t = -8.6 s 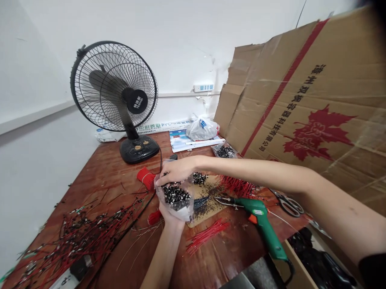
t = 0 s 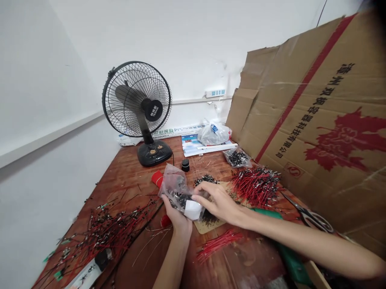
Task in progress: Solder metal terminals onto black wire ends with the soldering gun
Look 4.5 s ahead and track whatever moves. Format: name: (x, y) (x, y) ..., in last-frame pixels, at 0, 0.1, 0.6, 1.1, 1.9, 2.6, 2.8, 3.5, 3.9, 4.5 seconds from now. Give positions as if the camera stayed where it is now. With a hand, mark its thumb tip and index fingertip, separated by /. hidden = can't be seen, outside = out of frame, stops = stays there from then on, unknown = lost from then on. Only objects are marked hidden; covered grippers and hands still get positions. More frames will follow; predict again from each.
clear plastic bag of terminals with white label: (180, 195) (181, 194) (211, 158) (218, 150) (221, 156) stops
green soldering gun: (274, 225) (274, 225) (274, 225) (274, 225) (274, 225) (280, 227) (292, 226) (295, 208) (292, 208) (257, 172)
left hand: (164, 195)/(175, 186) (164, 195)/(175, 185) (169, 190)/(180, 185) (170, 189)/(181, 187) (183, 187)/(185, 188) (189, 188)/(190, 188) (206, 193)/(205, 192) (238, 197)/(238, 199) (229, 197)/(229, 197) (221, 205)/(225, 202)
right hand: (194, 200)/(196, 196) (196, 190)/(196, 191) (216, 144)/(218, 145) (224, 140)/(225, 141) (289, 226)/(297, 226) (280, 243)/(294, 240) (287, 241)/(309, 250) (289, 220)/(291, 219) (286, 219)/(281, 215) (250, 176)/(243, 171)

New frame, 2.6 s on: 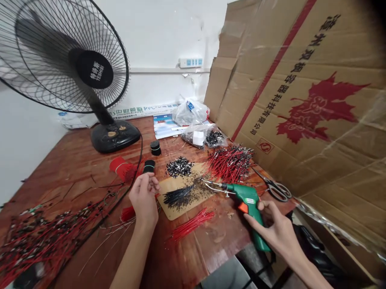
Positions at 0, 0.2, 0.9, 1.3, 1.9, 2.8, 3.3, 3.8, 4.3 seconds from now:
green soldering gun: (249, 203) (259, 201) (263, 184) (261, 184) (229, 150) (210, 166) (210, 166) (212, 166) (208, 168)
left hand: (150, 176)/(153, 176) (173, 179)/(172, 178) (211, 179)/(210, 181) (200, 180)/(201, 180) (189, 191)/(193, 187) (192, 192)/(194, 186) (190, 192)/(194, 188) (191, 192)/(194, 187) (194, 193)/(196, 188)
right hand: (247, 217)/(260, 212) (254, 215)/(271, 220) (257, 196)/(259, 194) (255, 196)/(250, 192) (221, 155)/(214, 150) (201, 183)/(199, 177) (200, 183)/(199, 180) (202, 181)/(201, 176) (199, 184)/(199, 181)

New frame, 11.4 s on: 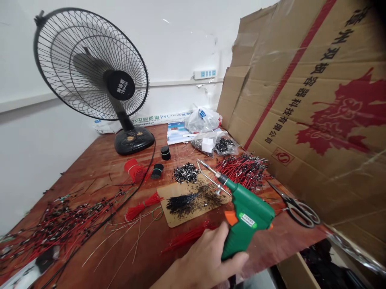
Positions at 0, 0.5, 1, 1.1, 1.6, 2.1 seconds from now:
green soldering gun: (244, 216) (245, 218) (243, 217) (246, 221) (270, 205) (264, 204)
left hand: (243, 258)/(235, 230) (242, 265)/(235, 235) (244, 266)/(238, 234) (248, 270)/(242, 235) (200, 206)/(201, 205) (206, 203)/(205, 203)

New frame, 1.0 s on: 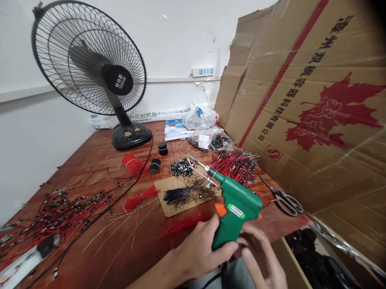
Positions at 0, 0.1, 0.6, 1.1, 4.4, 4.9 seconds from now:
green soldering gun: (234, 206) (237, 209) (259, 195) (254, 194) stops
left hand: (233, 247)/(229, 221) (236, 250)/(233, 222) (196, 197)/(196, 196) (201, 195)/(200, 195) unknown
right hand: (249, 246)/(249, 231) (238, 229)/(234, 217) (258, 196)/(244, 191) (252, 196)/(239, 195) (250, 202)/(242, 194) (250, 201)/(242, 195)

